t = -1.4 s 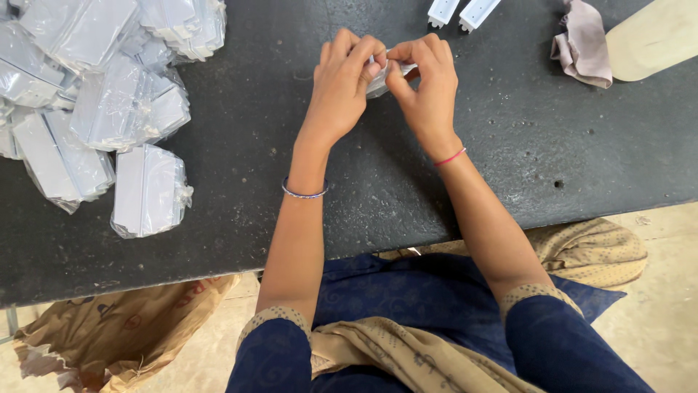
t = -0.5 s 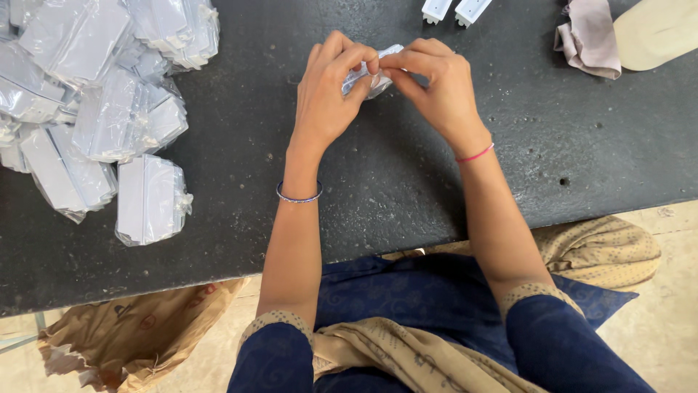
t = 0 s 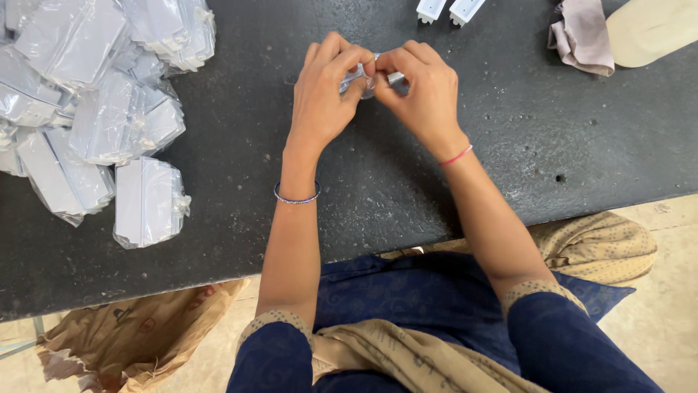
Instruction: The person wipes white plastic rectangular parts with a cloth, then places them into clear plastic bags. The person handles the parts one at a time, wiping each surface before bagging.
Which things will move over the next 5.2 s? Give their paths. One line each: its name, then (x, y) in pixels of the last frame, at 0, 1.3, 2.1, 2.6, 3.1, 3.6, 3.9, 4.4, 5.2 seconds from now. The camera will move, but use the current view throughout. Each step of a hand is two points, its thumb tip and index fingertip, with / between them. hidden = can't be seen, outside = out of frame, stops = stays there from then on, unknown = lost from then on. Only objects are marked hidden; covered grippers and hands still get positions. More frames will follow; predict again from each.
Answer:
clear plastic bag: (369, 76) (370, 76) (371, 72) (368, 73) (368, 84) (371, 83) (371, 82) (373, 85) (366, 94)
left hand: (368, 82)/(367, 71) (374, 76)/(370, 64) (364, 71)/(363, 62) (365, 75)/(366, 70) (367, 67)/(370, 47) (371, 70)/(364, 64) (372, 66)/(364, 61) (361, 53)/(356, 53) (360, 72)/(367, 58)
right hand: (378, 73)/(382, 68) (382, 65)/(386, 61) (382, 63)/(383, 57) (386, 68)/(386, 59) (394, 51)/(390, 45) (399, 43)/(394, 35) (392, 60)/(396, 46) (393, 52)/(398, 40) (384, 68)/(384, 61)

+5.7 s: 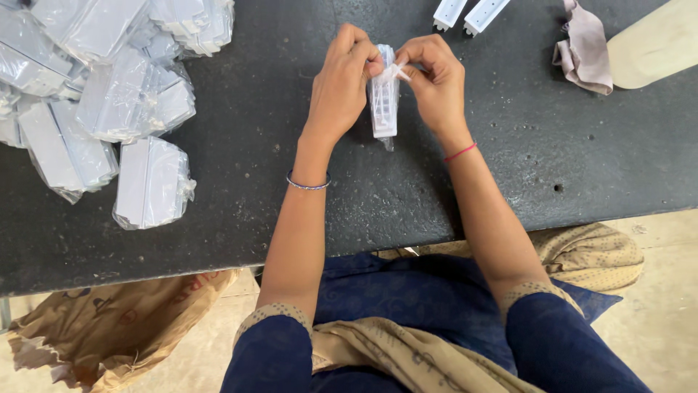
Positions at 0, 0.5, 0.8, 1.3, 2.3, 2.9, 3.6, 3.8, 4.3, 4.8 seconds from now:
clear plastic bag: (384, 94) (379, 83) (378, 87) (371, 85) (357, 75) (361, 87) (360, 54) stops
white rectangular plastic part: (384, 93) (379, 85) (378, 85) (369, 84) (353, 75) (359, 87) (361, 68) (362, 66) (360, 69) (351, 75)
white rectangular plastic part: hidden hidden hidden hidden (333, 81) (347, 83) (364, 86) (367, 82) (363, 83) (350, 91)
left hand: (379, 64)/(372, 62) (352, 44)/(348, 47) (367, 66)/(361, 59) (370, 41)/(365, 36) (346, 60)/(327, 36) (369, 85)/(347, 75) (325, 45)/(313, 51) (346, 53)/(330, 47) (330, 45)/(325, 44) (346, 52)/(338, 49)
right hand: (399, 68)/(402, 64) (406, 62)/(412, 55) (407, 57)/(411, 41) (388, 69)/(395, 63) (396, 60)/(402, 58) (392, 51)/(389, 55) (402, 34)/(405, 32) (393, 43)/(398, 28) (420, 14)/(420, 3) (362, 82)/(375, 79)

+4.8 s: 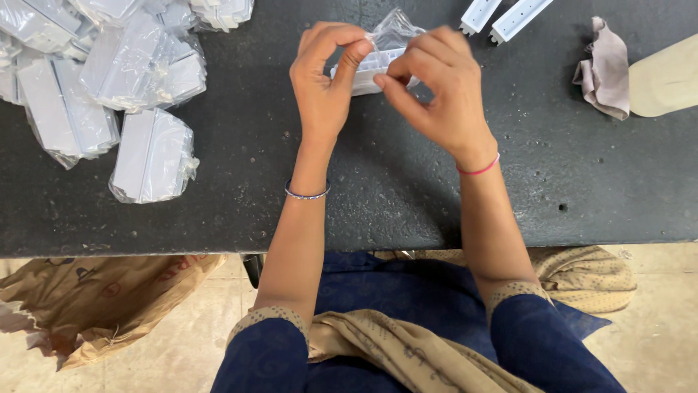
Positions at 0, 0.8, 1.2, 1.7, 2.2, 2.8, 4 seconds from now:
clear plastic bag: (384, 49) (386, 68) (375, 76) (332, 51) (358, 47) (383, 82) (381, 92)
white rectangular plastic part: (373, 68) (377, 76) (373, 76) (388, 52) (430, 18) (432, 24) (432, 24)
white rectangular plastic part: (369, 84) (353, 85) (346, 82) (309, 69) (328, 63) (356, 85) (365, 100)
left hand: (369, 44)/(362, 40) (345, 47)/(344, 44) (343, 42)/(345, 35) (287, 30)/(291, 29) (294, 29)/(297, 27) (337, 42)/(342, 44) (342, 43)/(336, 51)
right hand: (383, 76)/(397, 76) (462, 4)/(448, 16) (396, 62)/(395, 47) (411, 49)/(426, 20) (425, 43)/(448, 33) (371, 81)/(378, 70) (369, 104)/(366, 59)

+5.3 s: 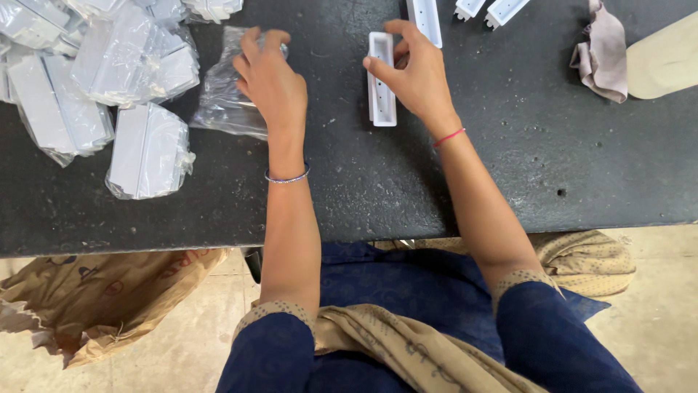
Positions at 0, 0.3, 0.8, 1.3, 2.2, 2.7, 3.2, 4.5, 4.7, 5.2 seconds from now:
clear plastic bag: (231, 90) (319, 67) (443, 106) (590, 254) hidden hidden hidden hidden hidden hidden
left hand: (283, 70)/(282, 36) (316, 30)/(306, 12) (320, 92)/(326, 72) (293, 105)/(313, 102) (260, 112)/(284, 123) (265, 109)/(290, 117) (273, 109)/(296, 116) (261, 3)/outside (247, 9)/(262, 11) (271, 18)/(284, 22)
right hand: (368, 62)/(388, 26) (356, 99)/(385, 17) (482, 120)/(500, 72) (577, 249)/(591, 238) (480, 242)/(475, 232) (450, 257)/(448, 248) (453, 248)/(452, 240) (558, 272)/(565, 265) (518, 273)/(523, 267) (546, 277)/(553, 274)

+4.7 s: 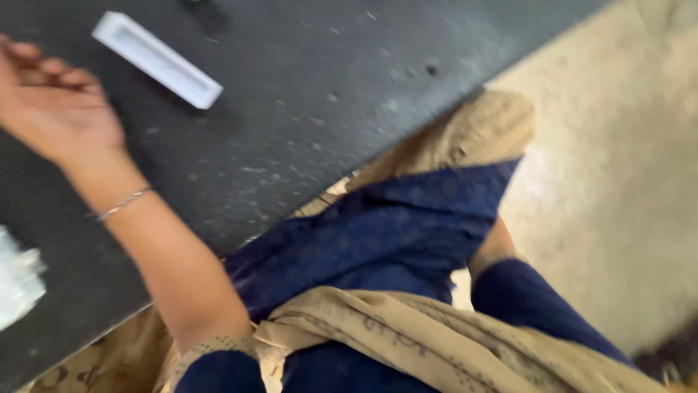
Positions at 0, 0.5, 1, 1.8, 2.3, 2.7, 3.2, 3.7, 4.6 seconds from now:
left hand: outside/(12, 44) (28, 47)/(48, 42) (112, 25)/(106, 28) outside outside (99, 4)/outside (104, 4)/outside (130, 9)/(127, 5) (84, 8)/(81, 10)
right hand: (471, 154)/(473, 145) (495, 143)/(501, 138) outside outside outside outside outside (130, 17)/outside outside

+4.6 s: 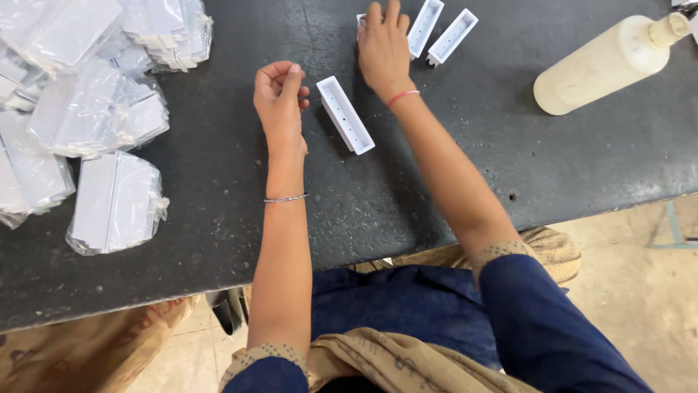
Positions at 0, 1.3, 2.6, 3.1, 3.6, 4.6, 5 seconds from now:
white rectangular plastic part: (366, 35) (292, 81) (280, 85) (275, 85) (301, 94) (313, 68) (234, 71)
mauve-grey cloth: hidden (319, 68) (294, 100) (335, 53) (297, 71) (335, 47) (301, 129)
left hand: (297, 68)/(291, 67) (263, 62)/(285, 67) (252, 60)/(267, 50) (243, 54)/(269, 52) (280, 62)/(290, 49) (316, 73)/(306, 41) (192, 61)/(192, 23)
right hand: (360, 22)/(370, 8) (333, 81)/(326, 64) (323, 110)/(297, 106) (343, 75)/(336, 57) (326, 99)/(306, 88) (332, 75)/(329, 47) (301, 134)/(290, 116)

